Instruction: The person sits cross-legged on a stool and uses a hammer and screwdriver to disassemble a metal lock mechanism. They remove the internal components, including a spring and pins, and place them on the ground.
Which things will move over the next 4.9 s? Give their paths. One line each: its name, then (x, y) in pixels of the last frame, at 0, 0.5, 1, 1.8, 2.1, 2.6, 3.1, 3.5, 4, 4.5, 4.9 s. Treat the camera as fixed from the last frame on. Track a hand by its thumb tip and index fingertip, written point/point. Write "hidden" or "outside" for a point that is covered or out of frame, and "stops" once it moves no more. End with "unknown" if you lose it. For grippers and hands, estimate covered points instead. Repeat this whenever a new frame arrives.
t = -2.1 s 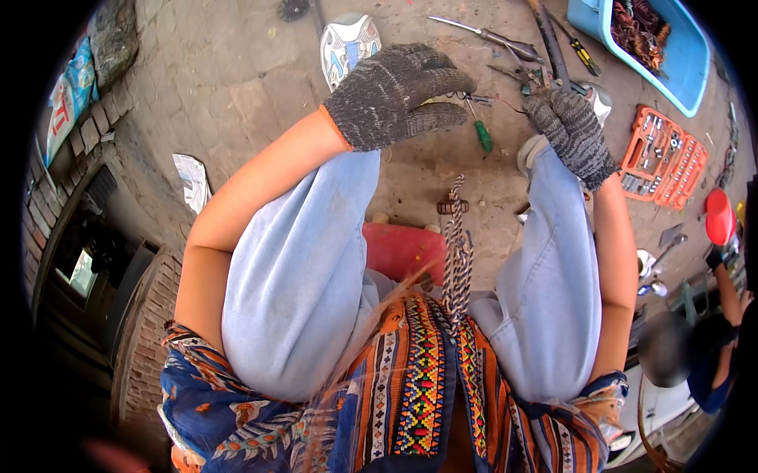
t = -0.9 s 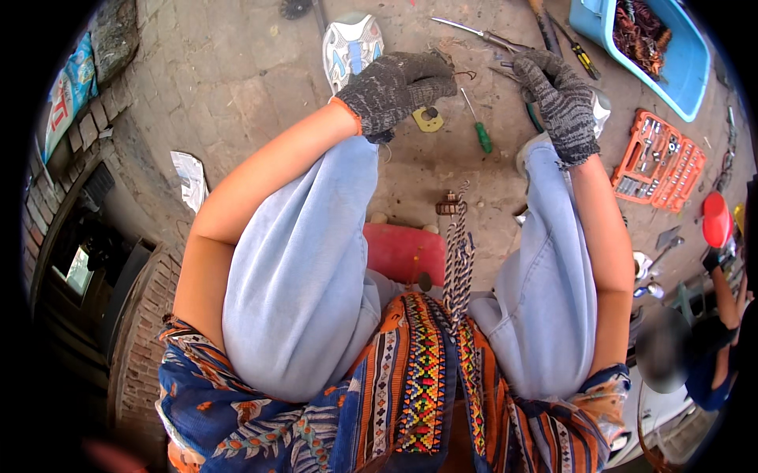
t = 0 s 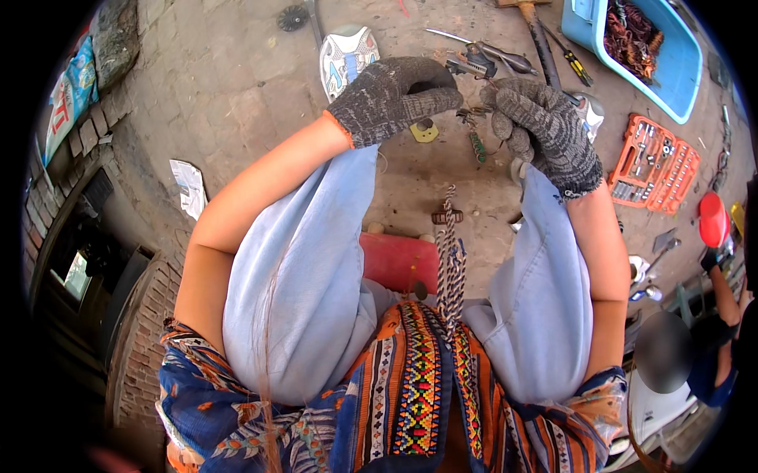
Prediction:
metal lock mechanism with wires: (469, 114) (470, 90) (477, 131) (487, 102) (453, 75) hidden hidden hidden hidden hidden hidden
long-handled hammer: (545, 57) (545, 57) (545, 57) (545, 57) (545, 57) (545, 57) (540, 47) (518, 23) (514, 22) (534, 35) (546, 66)
left hand: (443, 107)/(448, 82) (432, 106)/(449, 79) (433, 149)/(454, 129) (452, 123)/(477, 109) (448, 98)/(451, 81) (422, 62)/(434, 50) (438, 40)/(439, 30) (441, 40)/(439, 33) (445, 39)/(444, 31) (439, 40)/(436, 32) (411, 47)/(413, 39)
right hand: (505, 99)/(487, 101) (503, 134)/(482, 108) (496, 156)/(473, 115) (494, 115)/(484, 82) (494, 96)/(492, 98) (501, 97)/(506, 84) (549, 70)/(537, 86) (548, 66)/(544, 74) (535, 56)/(543, 63) (547, 68)/(551, 79) (550, 91)/(553, 95)

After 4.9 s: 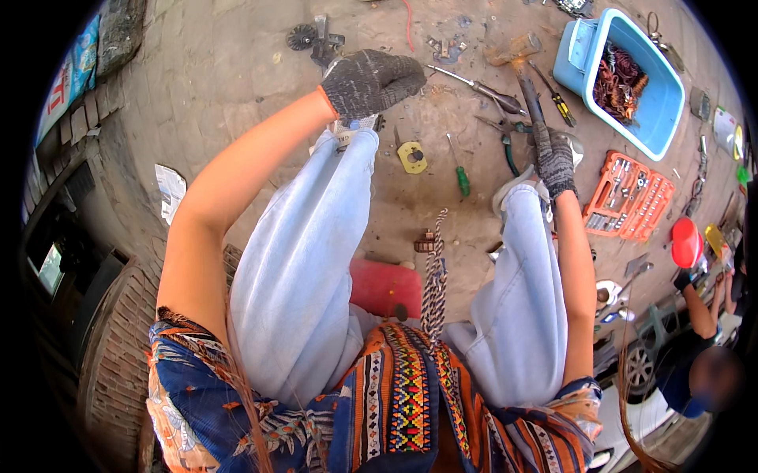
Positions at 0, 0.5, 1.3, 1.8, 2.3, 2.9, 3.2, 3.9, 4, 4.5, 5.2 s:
metal lock mechanism with wires: hidden (390, 57) (446, 129) (447, 136) (430, 114) (435, 107) (436, 106) (437, 106) (436, 105) (437, 108) (440, 97)
green-handled screwdriver: (459, 169) (459, 169) (459, 169) (459, 169) (458, 161) (461, 128) stops
left hand: (415, 85)/(416, 76) (374, 72)/(376, 59) (435, 161)/(438, 108) (439, 130)/(443, 155) (426, 115)/(433, 136) (435, 112)/(435, 131) (433, 110)/(438, 130) (433, 111)/(439, 128) (432, 111)/(438, 128) (443, 109)/(445, 141) (452, 113)/(452, 111)
right hand: (534, 130)/(535, 133) (518, 111)/(523, 99) (465, 151)/(464, 126) (468, 132)/(460, 125) (458, 180)/(471, 170) (468, 144)/(466, 126) (465, 142)/(463, 123) (464, 141)/(464, 126) (463, 138)/(462, 124) (457, 131)/(461, 125) (466, 139)/(461, 121)

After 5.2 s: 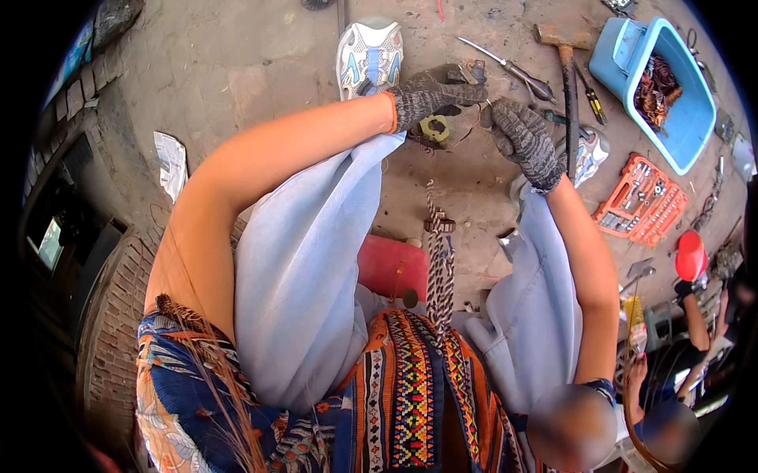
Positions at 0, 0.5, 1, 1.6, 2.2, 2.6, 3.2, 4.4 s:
metal lock mechanism with wires: (473, 73) (477, 57) (482, 55) (460, 17) (472, 23) (472, 25) (472, 25) (526, 114)
green-handled screwdriver: (490, 109) (497, 96) (496, 98) (498, 97) (512, 101) (507, 98) (507, 96) hidden
left hand: (485, 92)/(483, 89) (499, 64)/(509, 70) (477, 32)/(511, 53) outside/(487, 16) outside/(497, 26) outside/(496, 28) outside/(496, 28) (539, 138)/(560, 107)
right hand: (497, 121)/(493, 102) (493, 108)/(492, 98) (499, 120)/(496, 96) (494, 113)/(493, 92) (507, 114)/(499, 96) (503, 112)/(498, 94) (502, 113)/(497, 97) (507, 123)/(507, 93)

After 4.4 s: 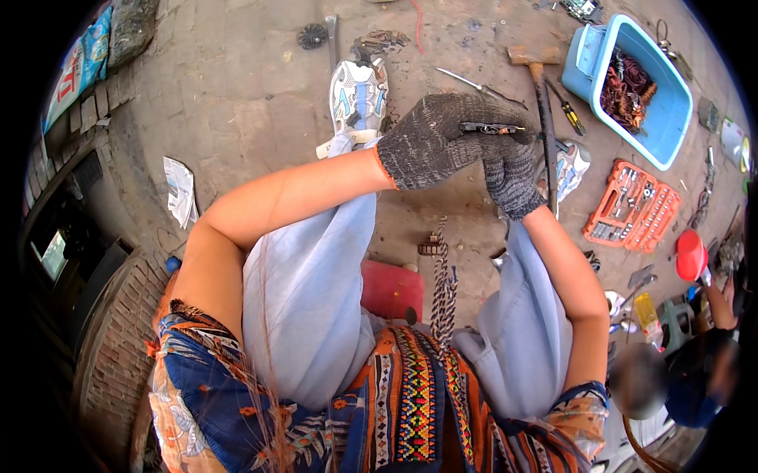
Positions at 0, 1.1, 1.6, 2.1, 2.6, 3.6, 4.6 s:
metal lock mechanism with wires: (488, 128) (488, 133) (478, 140) (473, 124) (471, 126) (463, 133) (477, 113)
green-handled screwdriver: hidden (547, 165) (536, 170) (524, 164) (527, 165) (524, 157) (516, 143)
left hand: (501, 148)/(519, 117) (466, 138)/(507, 116) (453, 136)/(496, 126) (455, 128)/(487, 110) (466, 135)/(493, 119) (476, 152)/(474, 151) (487, 143)/(500, 121)
right hand: (483, 143)/(481, 115) (555, 186)/(559, 163) (541, 188)/(545, 168) (522, 182)/(527, 165) (525, 186)/(531, 164) (543, 181)/(532, 156) (520, 174)/(525, 149)

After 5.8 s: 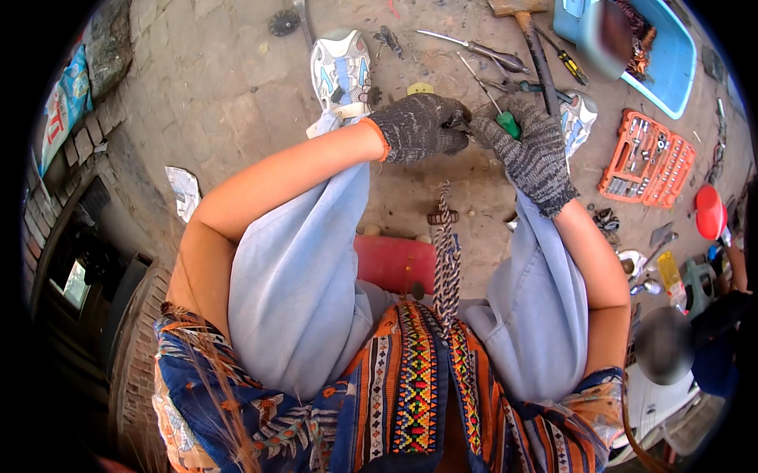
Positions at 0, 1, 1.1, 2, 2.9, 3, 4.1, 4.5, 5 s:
metal lock mechanism with wires: (461, 125) (444, 120) (441, 118) (442, 113) (450, 107) (449, 104) (441, 88) (448, 92) (436, 75)
green-handled screwdriver: (500, 112) (485, 109) (485, 112) (480, 136) stops
green-handled long-nose pliers: (509, 86) (509, 86) (509, 86) (497, 94) (488, 87) (486, 86) (465, 127) (469, 129) (482, 114)
left hand: (459, 143)/(462, 124) (451, 136)/(434, 130) (451, 133)/(429, 128) (453, 122)/(435, 126) (451, 120)/(451, 104) (450, 117)/(451, 102) (451, 103)/(444, 105) (460, 95)/(466, 94) (454, 97)/(458, 84)
right hand: (479, 128)/(490, 112) (478, 124)/(480, 122) (480, 122)/(482, 120) (505, 112)/(507, 85) (494, 110)/(500, 87) (491, 110)/(496, 88) (466, 149)/(481, 136) (467, 148)/(482, 126) (489, 135)/(502, 113)

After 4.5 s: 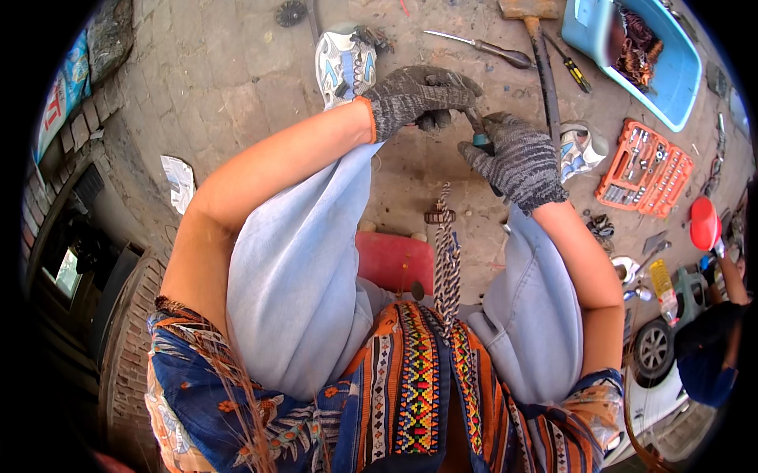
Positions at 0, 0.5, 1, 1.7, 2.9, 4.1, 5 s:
metal lock mechanism with wires: (456, 92) (445, 75) (439, 79) (432, 86) (471, 118) (452, 117) (441, 102)
green-handled long-nose pliers: (478, 131) (492, 116) (501, 126) (487, 137) hidden (493, 106) (493, 106)
left hand: (469, 96)/(473, 96) (462, 97)/(466, 85) (427, 110)/(414, 101) (451, 103)/(451, 99) (451, 123)/(501, 84) (440, 141)/(442, 102) (437, 105)/(440, 90)
right hand: (471, 149)/(487, 128) (494, 137)/(508, 117) (499, 152)/(490, 138) (488, 171)/(473, 154) (490, 147)/(470, 124) (484, 131)/(478, 115) (465, 141)/(475, 133)

